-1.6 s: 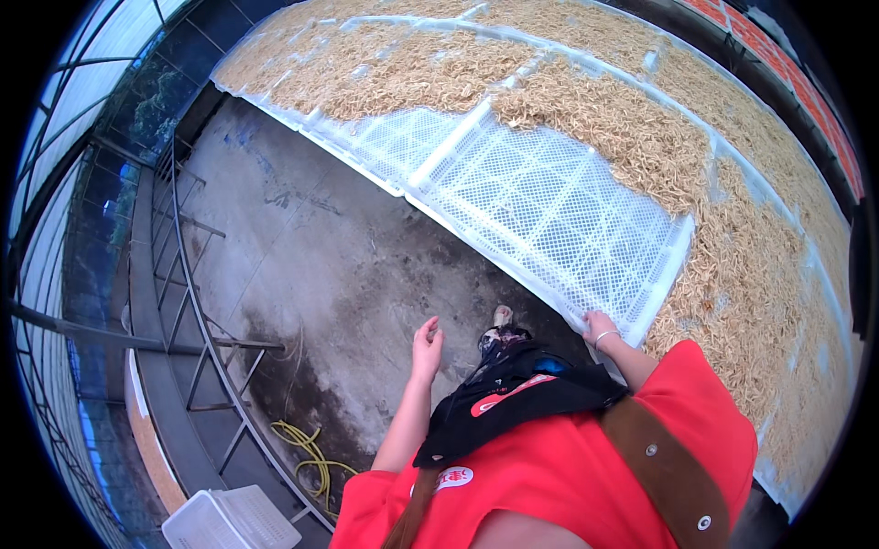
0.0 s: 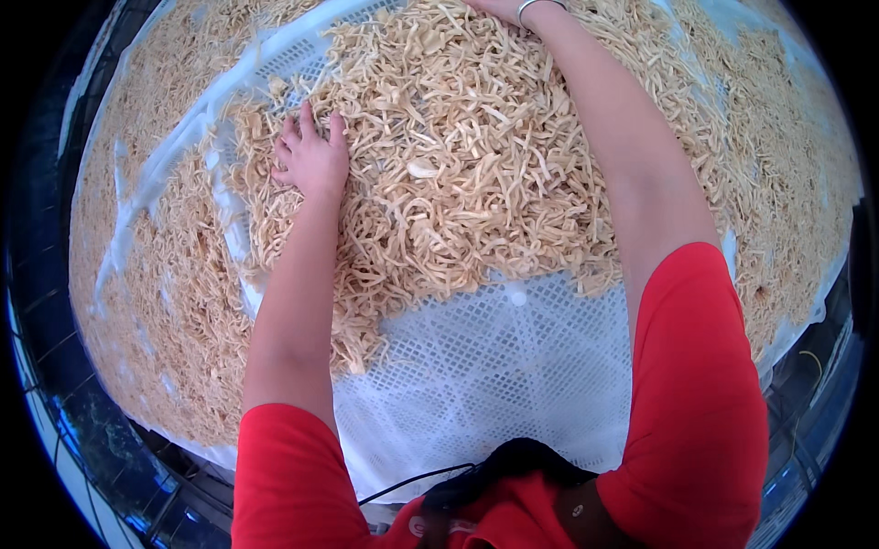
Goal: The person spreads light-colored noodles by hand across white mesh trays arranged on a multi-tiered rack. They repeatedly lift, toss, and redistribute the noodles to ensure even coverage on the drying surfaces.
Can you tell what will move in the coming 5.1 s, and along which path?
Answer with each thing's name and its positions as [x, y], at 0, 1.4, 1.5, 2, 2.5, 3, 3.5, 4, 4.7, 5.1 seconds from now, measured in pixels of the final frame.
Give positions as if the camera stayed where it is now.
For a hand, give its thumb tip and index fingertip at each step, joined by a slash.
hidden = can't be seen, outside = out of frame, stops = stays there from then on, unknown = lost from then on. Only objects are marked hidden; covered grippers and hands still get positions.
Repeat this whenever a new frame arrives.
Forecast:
pile of pale noodles: [460, 158] [510, 436] [504, 426] [505, 430] [500, 444] [480, 412] [445, 540] [173, 451] stops
pile of pale noodles: [179, 288] [179, 288] [179, 288] [179, 288] [179, 288] [179, 288] [179, 288] [179, 288] [228, 342] [216, 312]
left hand: [355, 101]/[320, 88] [463, 342]/[462, 307] [500, 325]/[496, 284] [402, 426]/[399, 412] [450, 446]/[460, 426] [426, 454]/[419, 431] [345, 452]/[332, 435] [296, 448]/[273, 439] [214, 412]/[210, 415] [208, 405]/[211, 405]
right hand: [499, 3]/outside [613, 275]/[630, 221] [562, 287]/[584, 236] [617, 419]/[630, 392] [625, 367]/[639, 338] [511, 395]/[527, 369] [618, 408]/[627, 383] [514, 381]/[518, 360] [172, 327]/[165, 303] [195, 391]/[202, 369]

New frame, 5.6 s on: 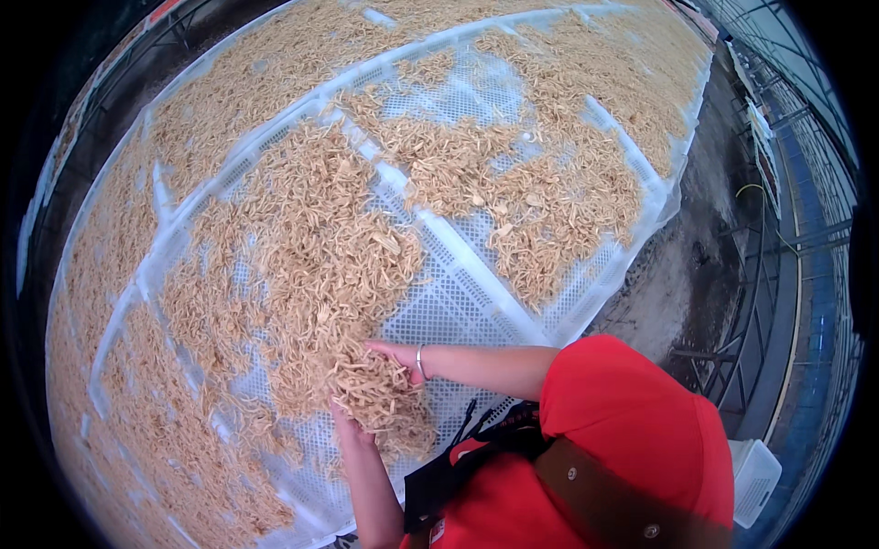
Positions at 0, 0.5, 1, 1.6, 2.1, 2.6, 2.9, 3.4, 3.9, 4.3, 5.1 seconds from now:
pile of pale noodles: [522, 185] [522, 185] [510, 175] [503, 169] [496, 174] [481, 171] [481, 168] [483, 188] [501, 210] [517, 182] [510, 157]
handful of pale noodles: [374, 388] [452, 150] hidden hidden hidden hidden hidden hidden hidden hidden hidden
left hand: [327, 385]/[347, 367] [421, 170]/[395, 159] [428, 225]/[410, 203] [429, 227]/[418, 203] [424, 232]/[411, 211] [422, 241]/[409, 217] [424, 246]/[410, 222] [423, 240]/[410, 217] [440, 219]/[422, 199] [519, 270]/[515, 252] [421, 426]/[411, 420]
right hand: [360, 343]/[350, 370] [496, 137]/[498, 139] [436, 208]/[428, 190] [430, 178]/[416, 161] [564, 120]/[559, 104] [496, 86]/[500, 79] [418, 92]/[409, 74] [530, 96]/[522, 81] [594, 142]/[593, 127] [484, 215]/[471, 195] [415, 273]/[400, 244]

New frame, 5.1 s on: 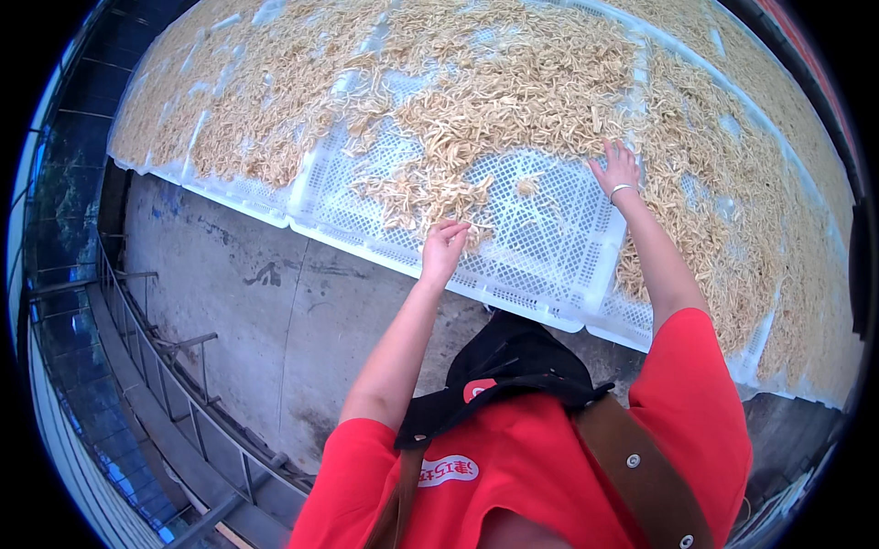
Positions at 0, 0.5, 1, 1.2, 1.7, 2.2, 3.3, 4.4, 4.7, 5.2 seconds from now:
pile of pale noodles: [501, 96] [504, 106] [498, 96] [489, 106] [482, 107] [476, 94] [379, 95] [227, 144] [227, 144] hidden
left hand: [463, 233]/[463, 223] [490, 118]/[485, 96] [442, 151]/[451, 124] [406, 148]/[407, 122] [404, 157]/[403, 131] [408, 155]/[410, 129] [369, 142]/[373, 126] [198, 175]/[207, 169] [154, 198]/[158, 191] [121, 191]/[120, 184]
right hand: [591, 163]/[605, 140] [556, 148]/[561, 130] [559, 113]/[578, 100] [508, 68]/[531, 59] [575, 42]/[606, 46] [532, 5]/[554, 14] [397, 152]/[399, 138] [358, 195]/[370, 178] [274, 179]/[280, 164] [233, 139]/[241, 132]

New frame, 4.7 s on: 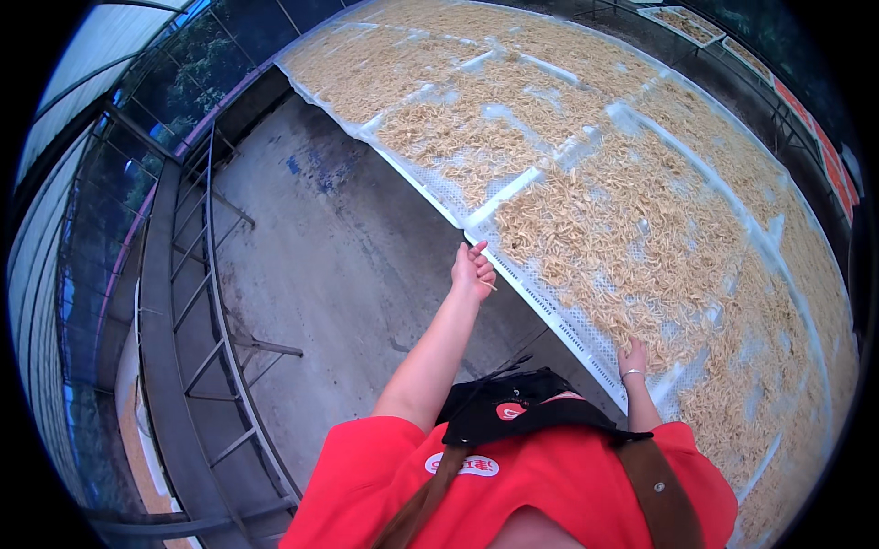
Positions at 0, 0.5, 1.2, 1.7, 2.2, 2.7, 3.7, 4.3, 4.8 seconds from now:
white mesh liner sheet: [343, 69] [343, 69] [343, 69] [343, 69] [343, 69] [317, 89] [322, 74] [325, 94] [318, 79]
left hand: [466, 244]/[487, 245] [360, 152]/[371, 143] [266, 170]/[270, 160] [262, 147]/[266, 140] [282, 115]/[287, 117] [313, 92]/[314, 101] [295, 89]/[297, 90] [290, 106]/[293, 107] [275, 101]/[277, 104]
right hand: [624, 351]/[633, 339] [565, 245]/[572, 243] [390, 140]/[395, 140] [362, 124]/[368, 124] [336, 120]/[343, 116] [343, 105]/[346, 108] [330, 108]/[330, 112] [331, 100]/[334, 103] [298, 96]/[307, 90]

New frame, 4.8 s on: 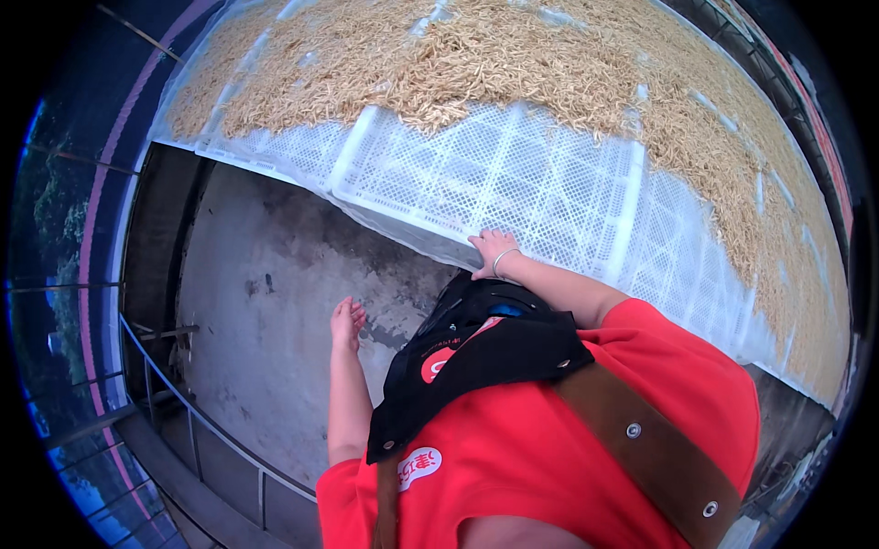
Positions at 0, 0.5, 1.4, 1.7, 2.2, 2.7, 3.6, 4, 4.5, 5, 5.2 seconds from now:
white mesh liner sheet: [508, 199] [431, 172] [374, 105] [348, 31] [370, 160] [427, 179] [427, 179] [217, 132] [162, 70] [153, 94] [172, 101]
pile of pale noodles: [316, 75] [316, 75] [331, 29] [283, 1] [251, 80] [251, 80] [251, 80] [251, 80] [236, 61] [246, 48] [246, 48]
left hand: [348, 298]/[351, 297] [320, 184]/[317, 195] [252, 67]/[249, 67] [184, 36]/[179, 40] [257, 203]/[260, 203] [220, 206]/[222, 204] [166, 140]/[169, 145] [178, 133]/[180, 138] [144, 34]/[146, 35] [115, 87]/[118, 85] [131, 117]/[133, 120]
right hand: [478, 276]/[475, 240] [499, 249]/[501, 250] [544, 147]/[548, 155] [632, 42]/[643, 51] [499, 239]/[502, 239] [359, 139]/[361, 132] [204, 137]/[203, 131] [215, 140]/[218, 136] [186, 114]/[189, 113] [164, 133]/[167, 130] [171, 142]/[176, 140]

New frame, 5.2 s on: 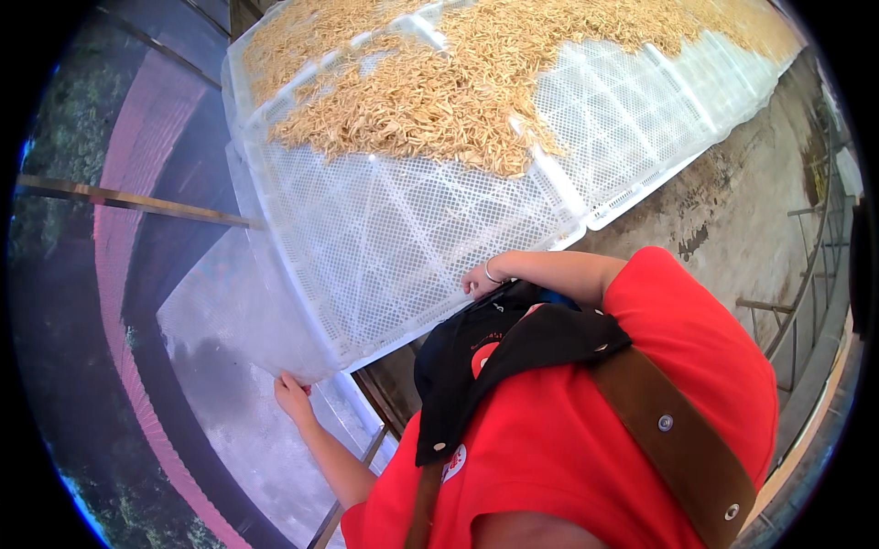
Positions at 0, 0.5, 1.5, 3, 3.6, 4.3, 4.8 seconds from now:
white mesh liner sheet: [398, 247] [622, 212] stops
pile of pale noodles: [412, 110] [412, 110] [411, 111] [536, 73] [570, 81] [583, 92] [588, 107]
left hand: [286, 376]/[288, 377] [398, 243]/[369, 241] [401, 120]/[387, 134] [497, 98]/[484, 77] [491, 92]/[482, 73] [594, 97]/[581, 89] [582, 127]/[571, 114]
right hand: [475, 298]/[469, 291] [511, 185]/[506, 174] [407, 115]/[418, 118] [534, 14]/[533, 2] [575, 32]/[573, 26] [614, 85]/[610, 73] [597, 98]/[592, 86]

